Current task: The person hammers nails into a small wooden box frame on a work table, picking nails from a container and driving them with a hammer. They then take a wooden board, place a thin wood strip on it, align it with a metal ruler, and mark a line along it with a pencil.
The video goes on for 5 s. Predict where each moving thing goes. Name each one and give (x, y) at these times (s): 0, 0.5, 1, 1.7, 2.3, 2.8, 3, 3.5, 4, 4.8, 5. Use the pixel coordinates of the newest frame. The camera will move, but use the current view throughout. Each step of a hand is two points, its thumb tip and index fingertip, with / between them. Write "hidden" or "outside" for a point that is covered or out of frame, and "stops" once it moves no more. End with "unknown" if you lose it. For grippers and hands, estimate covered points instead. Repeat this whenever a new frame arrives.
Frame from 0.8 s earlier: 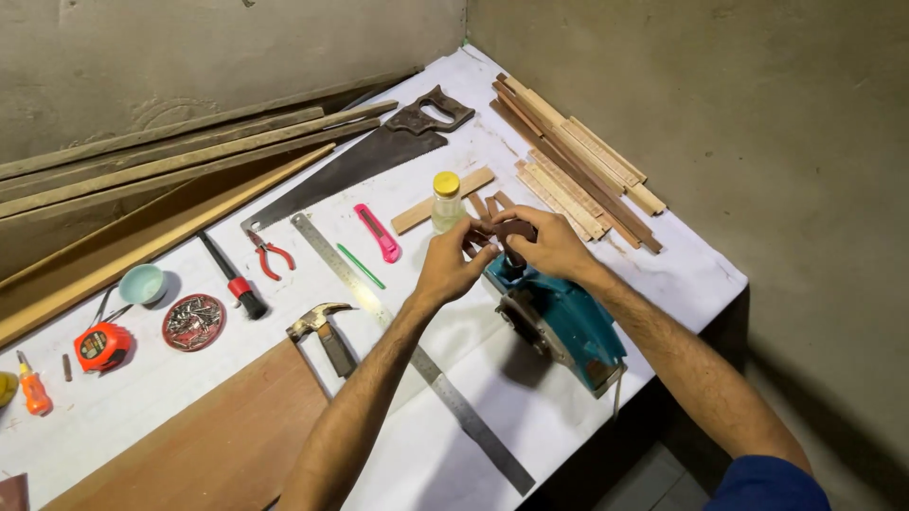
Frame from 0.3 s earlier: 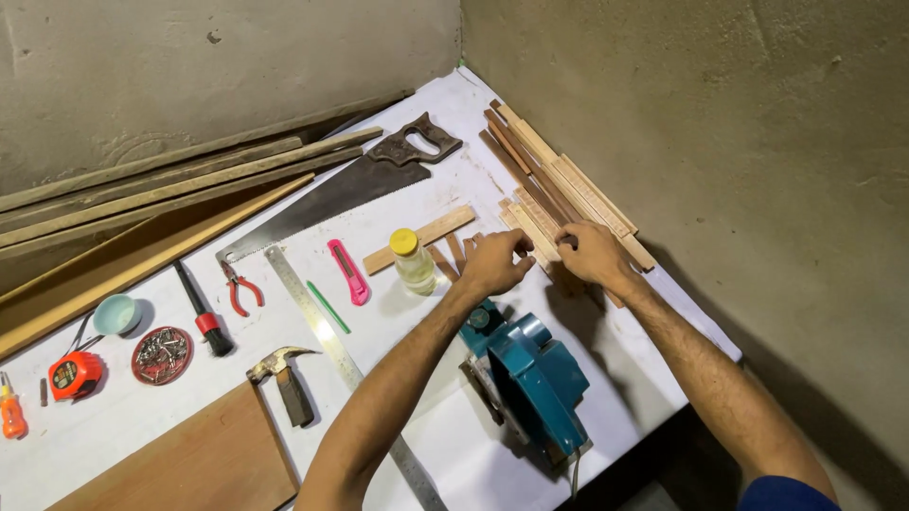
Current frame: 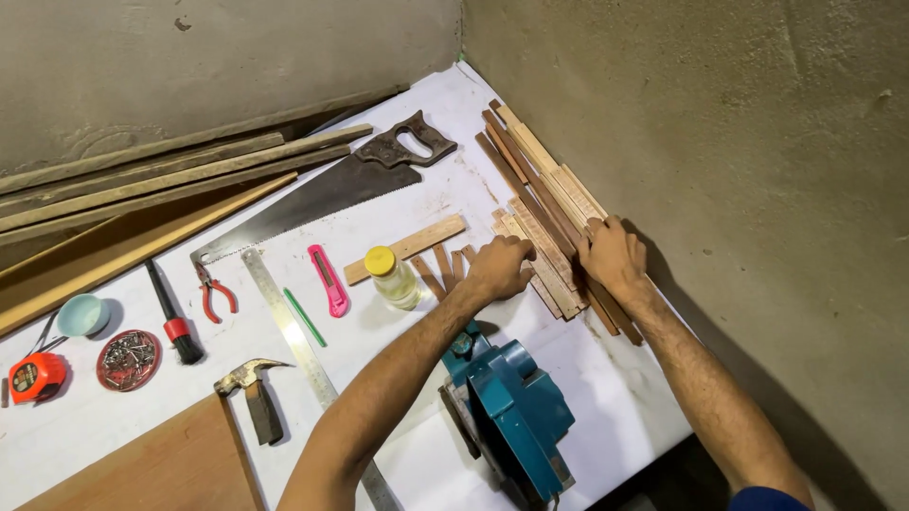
thin light wood strip: (560, 197) (561, 212) (556, 225) (552, 199) (409, 166) (154, 321) (78, 433) outside outside outside outside
small dark brown sandpaper piece: (575, 255) (590, 250) (602, 247) (619, 243) (540, 225) (311, 300) (222, 373) (138, 449) (127, 423) (54, 479) (80, 466)
left hand: (530, 271)/(528, 259) (558, 253)/(579, 218) (554, 247)/(562, 228) (565, 232)/(582, 216) (459, 201)/(460, 191) (210, 330)/(202, 326) (132, 415)/(122, 420) (100, 495)/(76, 489) (73, 496)/(53, 491) (55, 507)/(39, 503) (55, 508)/(40, 505)
right hand: (580, 241)/(590, 231) (587, 254)/(593, 236) (600, 250)/(608, 238) (596, 243)/(602, 240) (514, 231)/(521, 229) (291, 329)/(296, 307) (207, 406)/(213, 384) (137, 474)/(139, 450) (123, 433)/(116, 412) (53, 498)/(35, 479) (79, 483)/(70, 470)

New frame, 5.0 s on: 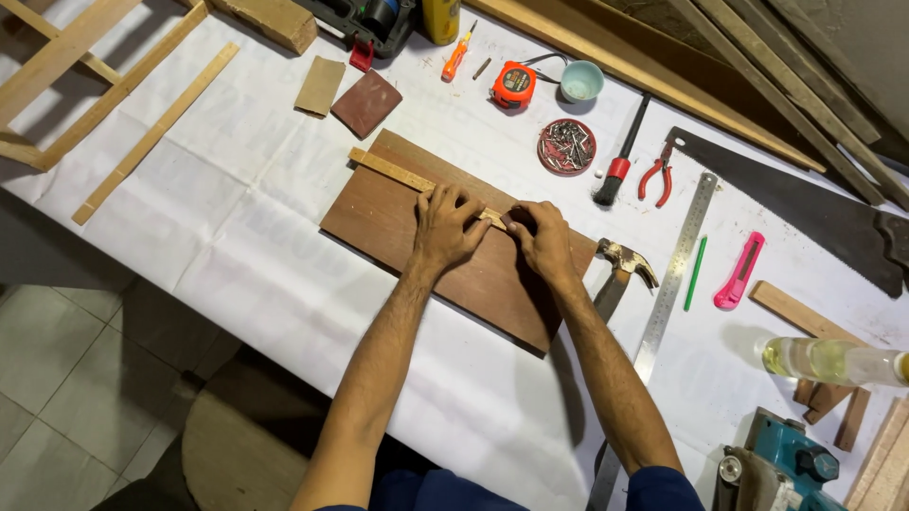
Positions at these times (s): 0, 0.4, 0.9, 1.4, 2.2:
thin light wood strip: (460, 200) (473, 219) (473, 218) (472, 214) (470, 208)
small dark brown sandpaper piece: (520, 217) (579, 256) (546, 241) (570, 244) (524, 230)
left hand: (489, 224)/(483, 210) (507, 237)/(491, 218) (522, 245)/(489, 216) (515, 238)/(488, 212) (501, 233)/(493, 213)
right hand: (508, 225)/(512, 210) (566, 263)/(574, 248) (535, 246)/(542, 233) (558, 249)/(570, 251) (518, 236)/(520, 230)

